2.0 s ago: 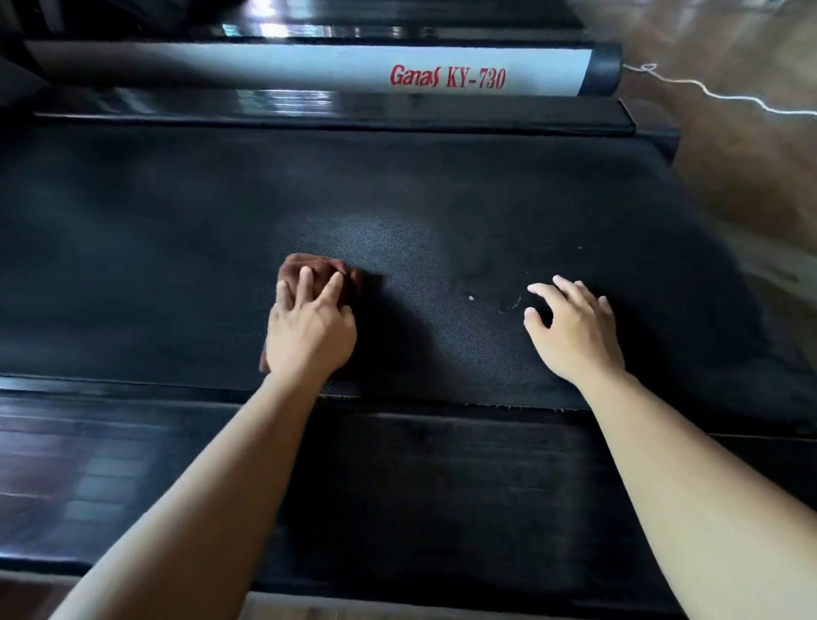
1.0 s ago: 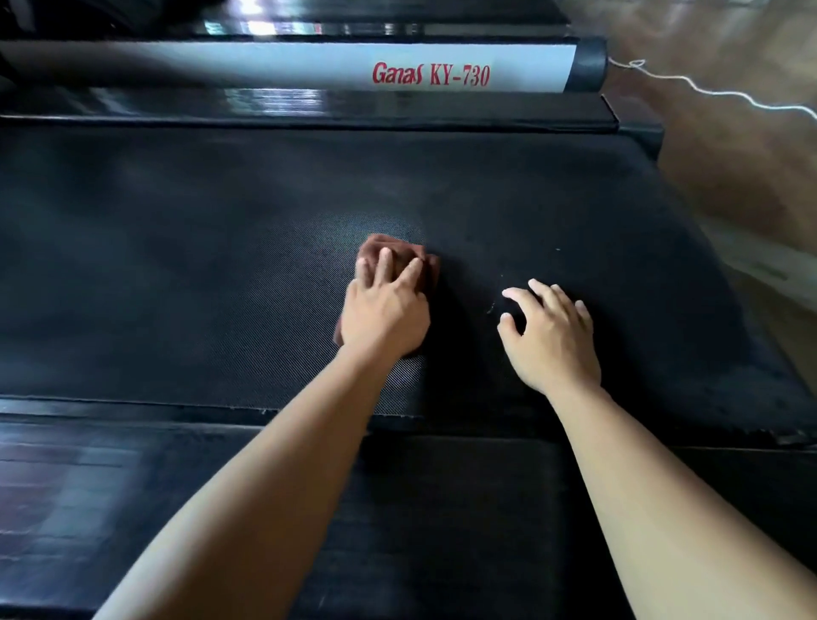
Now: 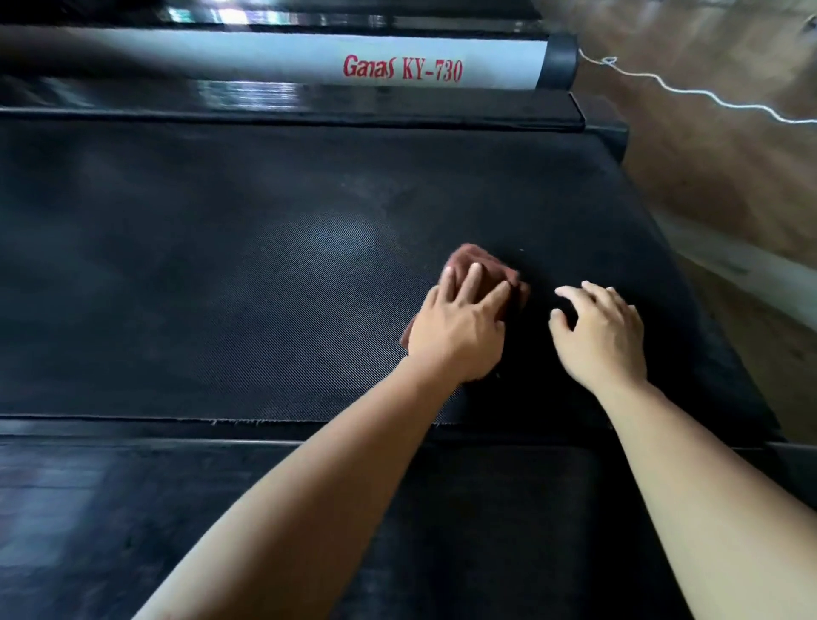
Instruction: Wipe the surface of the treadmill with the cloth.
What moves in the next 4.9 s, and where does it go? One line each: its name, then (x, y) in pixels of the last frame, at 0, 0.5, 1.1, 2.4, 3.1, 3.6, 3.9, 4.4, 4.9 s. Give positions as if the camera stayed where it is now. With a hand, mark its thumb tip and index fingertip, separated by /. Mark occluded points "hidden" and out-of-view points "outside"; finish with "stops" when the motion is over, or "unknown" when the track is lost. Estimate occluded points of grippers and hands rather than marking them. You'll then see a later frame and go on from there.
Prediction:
brown cloth: (475, 288) (355, 294) (473, 335) (485, 250) (500, 327) (572, 328) (525, 346) (461, 292) (339, 226)
left hand: (500, 323)/(506, 281) (379, 322)/(378, 277) (488, 382)/(504, 328) (500, 280)/(510, 242) (493, 371)/(517, 333) (581, 368)/(610, 334) (531, 392)/(560, 348) (468, 326)/(485, 286) (358, 244)/(355, 214)
right hand: (557, 315)/(560, 294) (563, 319)/(565, 299) (597, 346)/(603, 323) (687, 379)/(692, 349) (689, 384)/(691, 355) (692, 384)/(692, 354) (692, 386)/(691, 363) (610, 334)/(610, 310) (524, 269)/(531, 246)

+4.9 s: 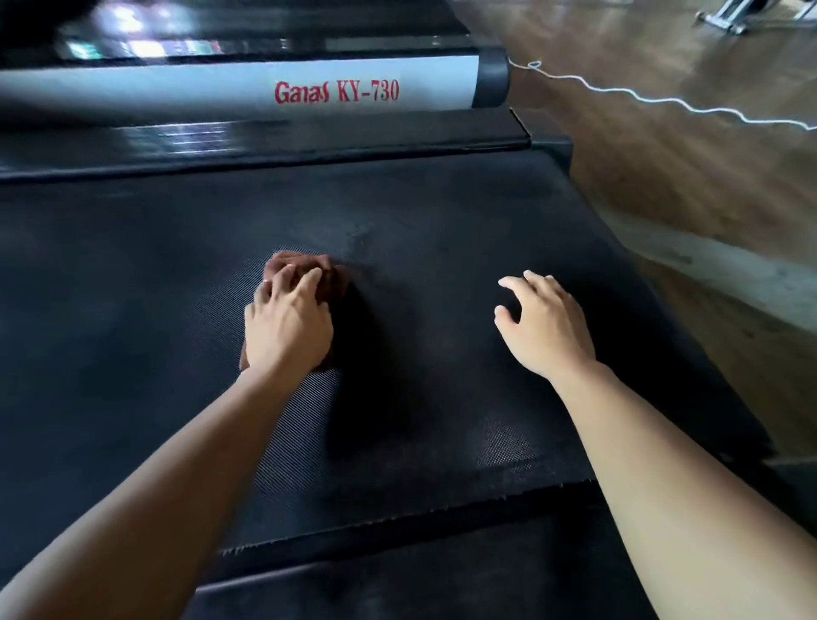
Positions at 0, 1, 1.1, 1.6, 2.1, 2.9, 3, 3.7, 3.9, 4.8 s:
brown cloth: (299, 288) (354, 270) (298, 261) (412, 213) (301, 236) (425, 243) (388, 248) (419, 195) (449, 246) (425, 258)
left hand: (323, 305)/(314, 272) (368, 305)/(373, 264) (319, 291)/(318, 254) (432, 233)/(437, 206) (320, 264)/(320, 228) (435, 277)/(449, 244) (397, 279)/(408, 248) (434, 219)/(441, 198) (459, 276)/(473, 250) (441, 289)/(450, 255)

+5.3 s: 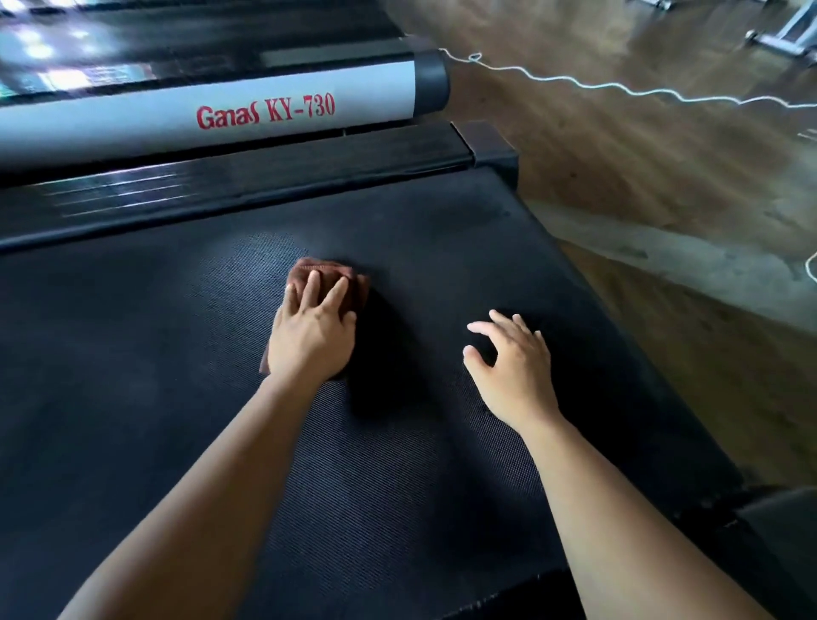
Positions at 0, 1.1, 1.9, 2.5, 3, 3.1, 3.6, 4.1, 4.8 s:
brown cloth: (319, 294) (445, 248) (390, 211) (440, 252) (468, 195) (513, 209) (396, 227) (487, 187) (459, 240)
left hand: (350, 314)/(340, 277) (470, 269)/(468, 235) (414, 224)/(405, 198) (452, 282)/(458, 247) (490, 211)/(490, 187) (533, 231)/(540, 207) (412, 248)/(410, 217) (501, 207)/(510, 181) (473, 263)/(480, 233)
right hand: (468, 349)/(468, 328) (571, 341)/(583, 316) stops

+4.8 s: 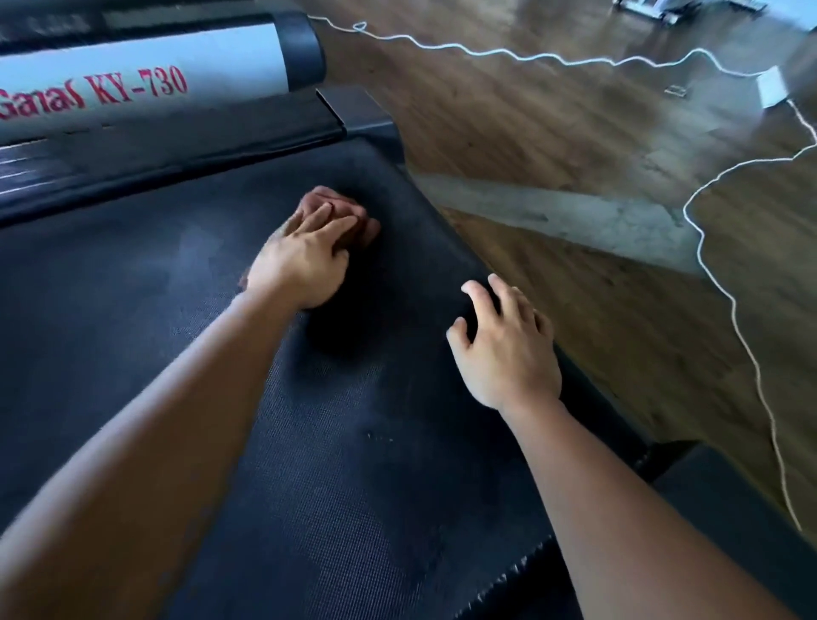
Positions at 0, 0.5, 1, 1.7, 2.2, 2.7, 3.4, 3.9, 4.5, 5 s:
brown cloth: (325, 225) (346, 368) (367, 340) (388, 334) (415, 435) (501, 381) (472, 354) (419, 391) (546, 424) (509, 351)
left hand: (345, 251)/(351, 214) (356, 420)/(371, 359) (393, 378)/(400, 321) (423, 365)/(425, 310) (421, 494)/(440, 422) (530, 425)/(543, 368) (496, 394)/(510, 341) (426, 442)/(441, 385) (557, 488)/(574, 428) (538, 389)/(551, 338)
right hand: (465, 323)/(472, 292) (470, 323)/(472, 292) (470, 322)/(471, 291) (523, 396)/(527, 356) (606, 485)/(621, 437) (636, 484)/(662, 427) (645, 484)/(651, 433) (650, 490)/(650, 434) stops

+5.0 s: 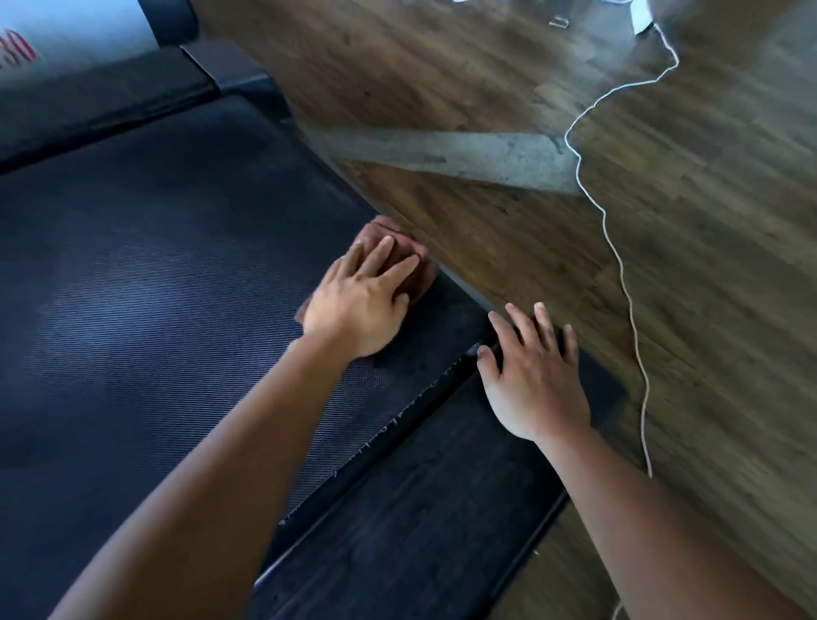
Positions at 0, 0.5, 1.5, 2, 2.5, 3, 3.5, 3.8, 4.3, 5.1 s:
brown cloth: (380, 266) (383, 376) (372, 384) (349, 407) (332, 376) (271, 390) (256, 386) (191, 411) outside hidden
left hand: (406, 292)/(414, 250) (381, 423)/(408, 380) (386, 389)/(390, 345) (268, 413)/(266, 370) (140, 477)/(141, 430) (54, 544)/(53, 498) outside/(12, 532) outside outside unknown
right hand: (486, 346)/(494, 312) (487, 346)/(495, 313) (485, 348)/(490, 328) (399, 364)/(413, 370) (278, 425)/(315, 371) (216, 454)/(254, 367) (251, 426)/(245, 382) (198, 443)/(186, 397) outside unknown

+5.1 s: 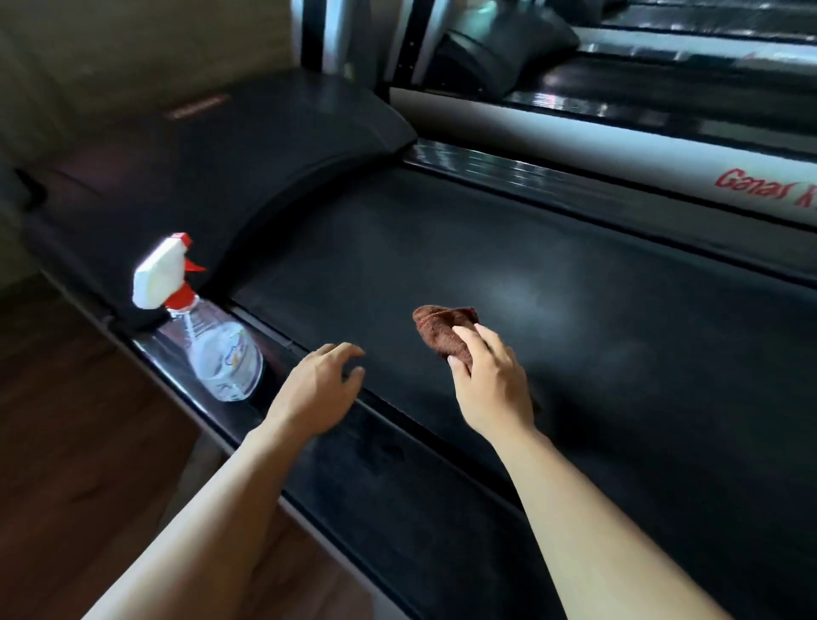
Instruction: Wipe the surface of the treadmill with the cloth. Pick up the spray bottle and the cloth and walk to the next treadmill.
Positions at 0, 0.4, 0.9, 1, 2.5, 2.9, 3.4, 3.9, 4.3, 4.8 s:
brown cloth: (454, 337) (375, 325) (357, 318) (359, 318) outside outside hidden hidden hidden hidden
clear spray bottle with white and red trigger: (208, 330) (208, 330) (210, 331) (211, 330) (602, 340) outside hidden hidden hidden hidden
left hand: (359, 370)/(361, 356) (243, 344)/(244, 352) (206, 291)/(174, 277) (212, 284)/(185, 262) (698, 288)/(697, 270) outside unknown
right hand: (452, 361)/(458, 329) (373, 350)/(378, 318) (357, 345)/(361, 310) (360, 345)/(363, 310) (812, 344)/outside outside unknown

